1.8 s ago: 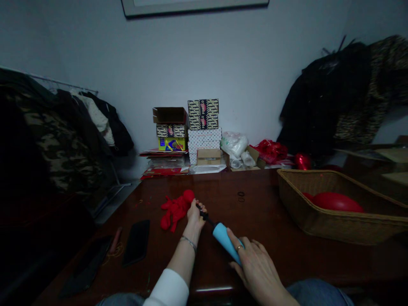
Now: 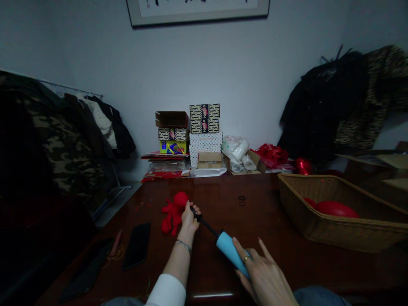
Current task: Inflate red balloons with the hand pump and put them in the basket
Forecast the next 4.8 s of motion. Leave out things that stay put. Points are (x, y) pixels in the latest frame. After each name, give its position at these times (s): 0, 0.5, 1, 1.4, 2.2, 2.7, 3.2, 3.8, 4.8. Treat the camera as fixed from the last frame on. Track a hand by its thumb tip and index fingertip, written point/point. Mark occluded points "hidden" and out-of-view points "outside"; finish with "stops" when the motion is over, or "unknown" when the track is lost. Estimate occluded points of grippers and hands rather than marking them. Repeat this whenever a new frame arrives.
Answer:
blue hand pump: (226, 244) (221, 239) (215, 232) (220, 240) (217, 231) (218, 236) (225, 240) (215, 233) (220, 236)
left hand: (191, 201)/(193, 205) (190, 202)/(195, 207) (191, 205)/(197, 209) (187, 203)/(190, 206) (196, 205)/(199, 209) (193, 204)/(195, 208) (192, 203)/(194, 207) (197, 208)/(200, 212) (199, 207)/(201, 212)
right hand: (243, 267)/(233, 238) (237, 259)/(228, 234) (228, 249)/(221, 226) (236, 261)/(227, 234) (229, 248)/(222, 225) (233, 255)/(226, 231) (241, 261)/(232, 234) (227, 249)/(221, 226) (234, 253)/(226, 231)

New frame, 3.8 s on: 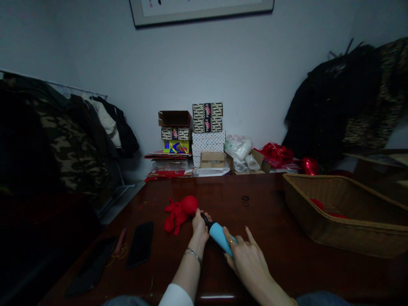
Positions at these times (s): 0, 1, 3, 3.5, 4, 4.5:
blue hand pump: (218, 234) (223, 237) (220, 239) (233, 251) (223, 240) (222, 240)
right hand: (231, 251)/(225, 227) (238, 256)/(230, 232) (235, 260)/(227, 234) (252, 277)/(241, 247) (239, 260)/(231, 236) (237, 262)/(229, 236)

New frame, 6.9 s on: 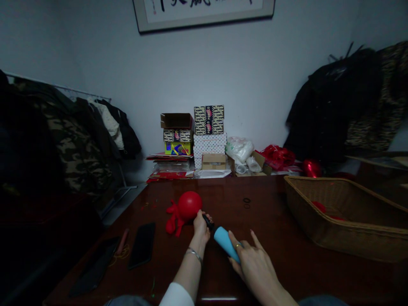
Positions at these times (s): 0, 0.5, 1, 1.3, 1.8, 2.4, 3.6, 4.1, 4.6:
blue hand pump: (222, 238) (221, 240) (233, 248) (225, 241) (218, 235) (231, 249) (216, 230) (222, 241) (230, 246)
red balloon: (189, 205) (185, 204) (183, 200) (185, 202) (183, 202) (180, 203) (185, 200) (178, 202) (181, 202)
left hand: (202, 208)/(203, 214) (197, 206)/(198, 211) (194, 203)/(195, 206) (197, 206)/(198, 209) unknown
right hand: (236, 257)/(229, 233) (236, 262)/(229, 236) (250, 271)/(241, 242) (240, 261)/(233, 235) (231, 254)/(225, 230) (247, 273)/(238, 243) (226, 247)/(225, 224) (238, 263)/(230, 236) (247, 269)/(238, 240)

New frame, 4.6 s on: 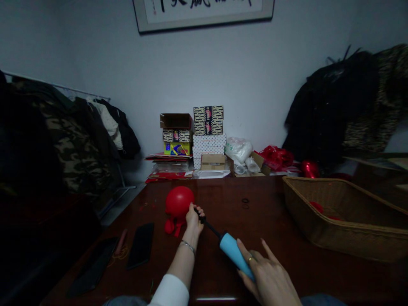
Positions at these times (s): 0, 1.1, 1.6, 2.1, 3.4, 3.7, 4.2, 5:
blue hand pump: (229, 246) (232, 250) (225, 240) (221, 238) (218, 235) (225, 245) (230, 247) (220, 239)
left hand: (193, 203)/(195, 207) (193, 202)/(195, 207) (200, 205)/(201, 210) (200, 204)/(202, 211) (202, 208)/(204, 212) (197, 205)/(199, 209) stops
right hand: (245, 269)/(237, 240) (251, 275)/(241, 246) (240, 261)/(232, 237) (235, 258)/(229, 234) (229, 253)/(225, 229) (241, 268)/(234, 241) (246, 270)/(238, 242) (233, 260)/(227, 234)

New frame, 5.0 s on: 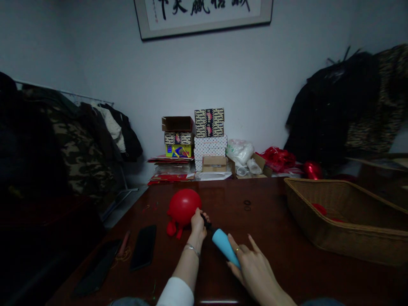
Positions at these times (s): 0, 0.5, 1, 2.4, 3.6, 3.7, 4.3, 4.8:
blue hand pump: (221, 241) (232, 250) (220, 235) (225, 241) (232, 248) (229, 244) (223, 237) (236, 252)
red balloon: (186, 207) (181, 205) (188, 206) (184, 207) (183, 204) (183, 204) (187, 205) (178, 202)
left hand: (200, 208)/(201, 212) (195, 204)/(196, 209) (203, 208)/(205, 214) (200, 208)/(202, 212) (198, 203)/(200, 208) (200, 204)/(202, 209) (205, 205)/(207, 211) (196, 200)/(198, 205)
right hand: (235, 262)/(229, 236) (249, 274)/(240, 246) (232, 252)/(227, 230) (238, 261)/(232, 235) (247, 270)/(240, 243) (243, 266)/(238, 240) (234, 255)/(230, 232) (253, 280)/(245, 248)

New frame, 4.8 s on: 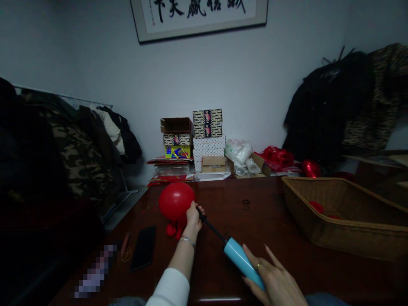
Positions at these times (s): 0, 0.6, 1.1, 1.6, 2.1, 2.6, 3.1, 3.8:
blue hand pump: (233, 250) (224, 236) (222, 237) (235, 254) (228, 243) (223, 237) (235, 254) (221, 235)
red balloon: (177, 202) (187, 204) (188, 203) (180, 203) (185, 204) (186, 204) (180, 203) (187, 205)
left hand: (195, 200)/(197, 205) (202, 204)/(204, 209) (204, 206)/(206, 210) (198, 202)/(200, 206) (201, 204)/(204, 209) (204, 205)/(207, 209) (197, 203)/(199, 207) (204, 207)/(206, 212)
right hand: (250, 277)/(242, 245) (236, 254)/(231, 231) (232, 255)/(229, 232) (252, 283)/(245, 251) (238, 262)/(235, 236) (231, 255)/(230, 232) (251, 281)/(245, 250) (230, 249)/(227, 229)

